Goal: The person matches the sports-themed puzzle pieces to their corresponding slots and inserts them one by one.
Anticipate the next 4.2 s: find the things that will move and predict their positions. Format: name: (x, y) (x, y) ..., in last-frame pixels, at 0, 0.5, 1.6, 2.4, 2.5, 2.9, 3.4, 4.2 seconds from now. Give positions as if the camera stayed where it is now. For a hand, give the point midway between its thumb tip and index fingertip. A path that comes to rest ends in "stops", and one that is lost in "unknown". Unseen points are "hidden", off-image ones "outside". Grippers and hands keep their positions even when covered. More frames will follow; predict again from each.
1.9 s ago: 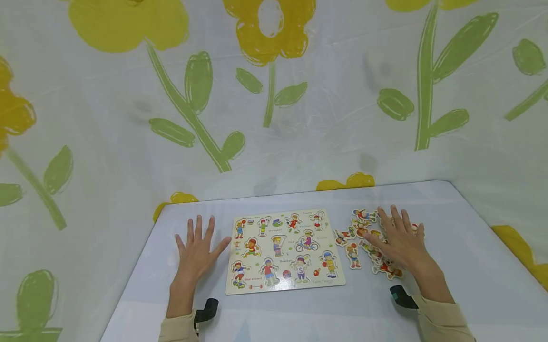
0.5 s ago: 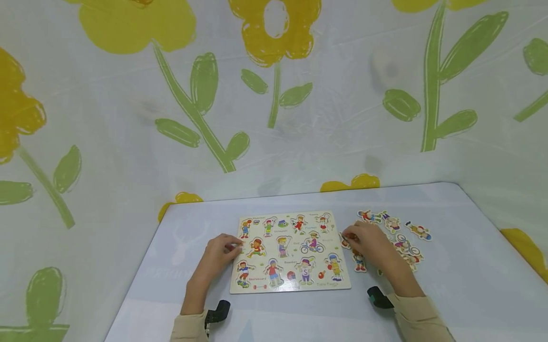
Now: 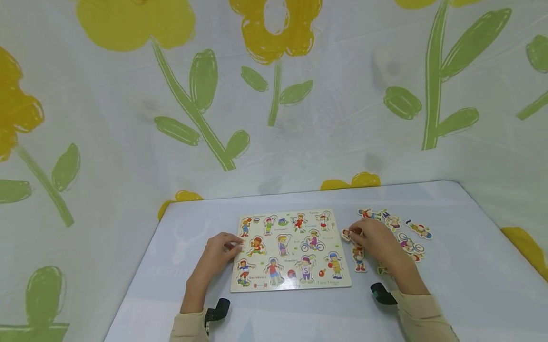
skateboarder puzzle piece: (350, 236) (351, 239) (345, 244) (325, 257) (323, 257) (318, 259) (310, 265) (297, 268)
right hand: (348, 236) (349, 239) (342, 240) (321, 252) (320, 253) (314, 255) (305, 260) (293, 262)

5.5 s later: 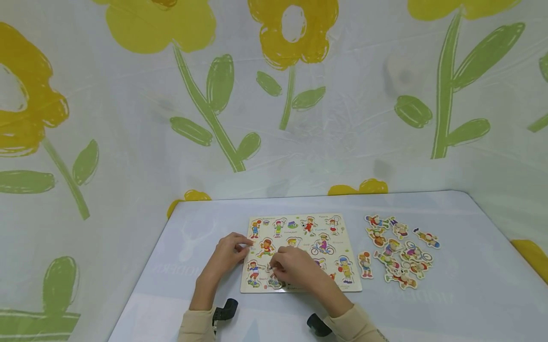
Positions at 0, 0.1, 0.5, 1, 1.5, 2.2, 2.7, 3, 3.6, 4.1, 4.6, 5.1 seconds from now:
skateboarder puzzle piece: (275, 276) (271, 277) (260, 278) (254, 276) stops
right hand: (271, 271) (268, 271) (259, 273) (249, 270) (252, 270) (253, 269) (273, 274) (291, 268) (325, 262) (348, 258) (360, 265) (360, 266)

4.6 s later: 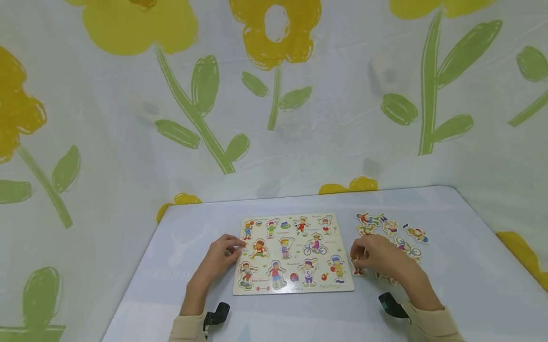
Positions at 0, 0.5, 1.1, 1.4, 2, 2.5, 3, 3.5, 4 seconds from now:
basketball player puzzle piece: (356, 263) (357, 262) (356, 261) (356, 260) (356, 256) (349, 250) (335, 245) (319, 241) (302, 240)
right hand: (352, 263) (352, 264) (353, 263) (353, 261) (355, 257) (348, 251) (333, 248) (315, 244) (299, 241)

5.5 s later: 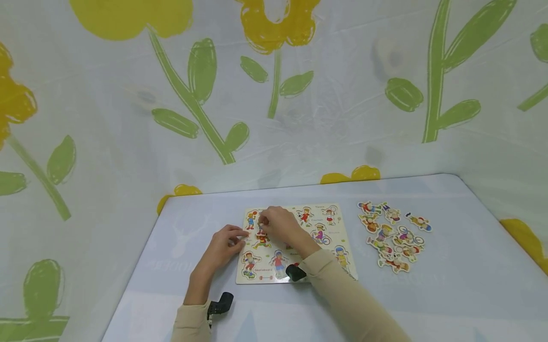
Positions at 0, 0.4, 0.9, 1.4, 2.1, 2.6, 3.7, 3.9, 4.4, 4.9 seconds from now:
basketball player puzzle piece: (262, 226) (255, 223) (251, 220) stops
right hand: (259, 226) (253, 223) (248, 219) (248, 220) (251, 223) (257, 227) (299, 228) (309, 227) (332, 223) (355, 219)

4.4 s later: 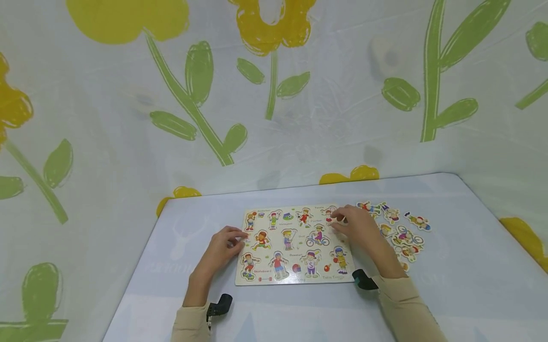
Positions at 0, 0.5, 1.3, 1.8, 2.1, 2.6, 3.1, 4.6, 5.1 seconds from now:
runner puzzle piece: (368, 224) (368, 224) (368, 224) (365, 222) (366, 224) (364, 225) (365, 225) (333, 226) (321, 231)
right hand: (331, 224) (354, 219) (365, 223) (365, 222) (365, 225) (366, 225) (364, 225) (334, 227) (321, 231)

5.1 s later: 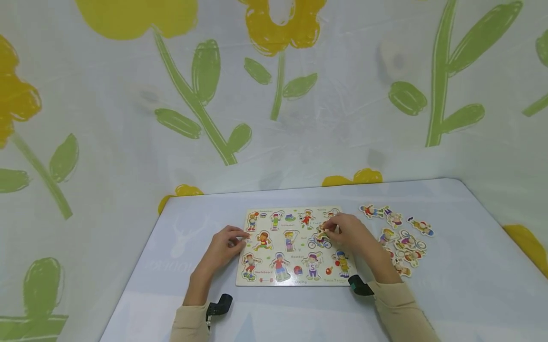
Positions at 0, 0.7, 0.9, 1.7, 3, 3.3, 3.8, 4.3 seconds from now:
runner puzzle piece: (324, 233) (291, 240) (278, 240) (262, 243) stops
right hand: (323, 234) (291, 239) (280, 240) (260, 242) (260, 242) (261, 242) (260, 243) (269, 239)

